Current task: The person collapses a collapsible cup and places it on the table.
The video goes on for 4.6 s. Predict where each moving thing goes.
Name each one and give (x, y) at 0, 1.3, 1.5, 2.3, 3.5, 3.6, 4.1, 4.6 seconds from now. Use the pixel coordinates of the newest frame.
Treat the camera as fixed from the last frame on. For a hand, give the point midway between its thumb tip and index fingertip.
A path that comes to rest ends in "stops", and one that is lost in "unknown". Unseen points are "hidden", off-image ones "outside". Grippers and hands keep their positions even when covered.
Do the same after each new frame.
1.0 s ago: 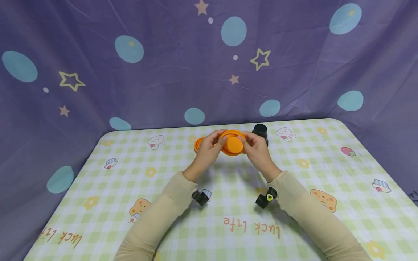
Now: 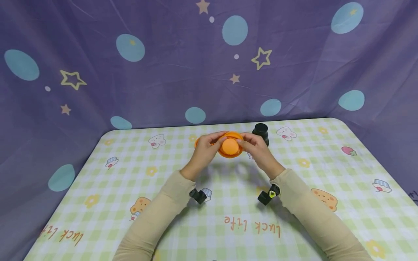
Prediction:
left hand: (224, 135) (222, 137) (222, 137) (224, 142) (222, 138) (222, 138) (225, 143) (225, 142)
right hand: (231, 140) (229, 140) (229, 142) (223, 149) (228, 140) (227, 140) (225, 147) (225, 147)

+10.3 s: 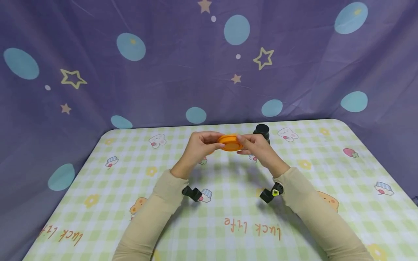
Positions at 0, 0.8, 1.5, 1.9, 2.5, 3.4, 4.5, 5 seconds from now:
orange collapsible cup: (230, 143) (233, 136) (231, 140) (227, 143) (228, 143) (237, 142) (239, 140) (235, 141)
left hand: (220, 140) (216, 133) (216, 136) (218, 140) (222, 141) (229, 140) (233, 139) (231, 141)
right hand: (229, 138) (230, 133) (228, 137) (225, 141) (227, 140) (235, 142) (262, 134) (259, 135)

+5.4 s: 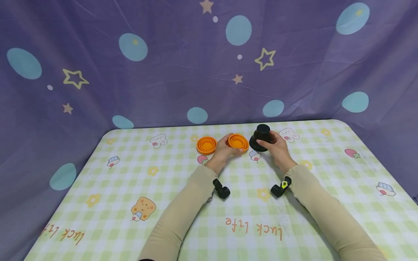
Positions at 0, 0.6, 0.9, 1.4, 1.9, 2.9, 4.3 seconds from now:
black collapsible cup: (261, 138) (261, 138) (262, 137) (256, 139) (244, 147) (234, 154) (230, 152)
left hand: (233, 143) (231, 143) (230, 143) (229, 136) (224, 139) (223, 145) (218, 142)
right hand: (257, 135) (258, 135) (259, 133) (251, 136) (239, 142) (231, 150) (239, 139)

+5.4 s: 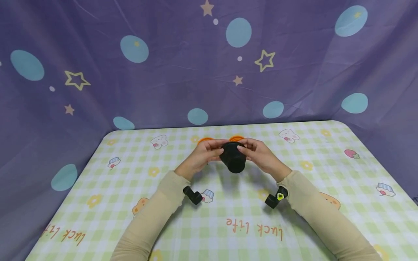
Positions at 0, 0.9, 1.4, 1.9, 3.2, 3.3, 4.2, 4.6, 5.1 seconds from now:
black collapsible cup: (233, 157) (230, 157) (230, 158) (229, 155) (233, 147) (233, 147) (229, 156) (229, 152) (231, 148)
left hand: (221, 146) (222, 146) (222, 148) (222, 144) (222, 142) (221, 141) (222, 143) (219, 138) (219, 136)
right hand: (233, 147) (228, 148) (227, 148) (228, 146) (234, 138) (234, 139) (226, 149) (228, 146) (232, 142)

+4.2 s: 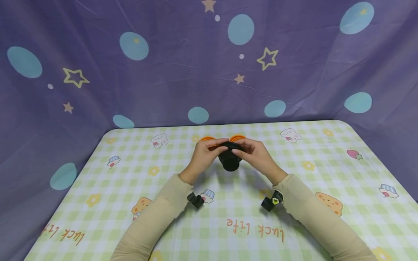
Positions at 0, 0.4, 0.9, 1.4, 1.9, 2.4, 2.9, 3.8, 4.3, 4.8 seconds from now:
right hand: (228, 149) (229, 145) (234, 142) (232, 143) (229, 147) (227, 150) (230, 145) stops

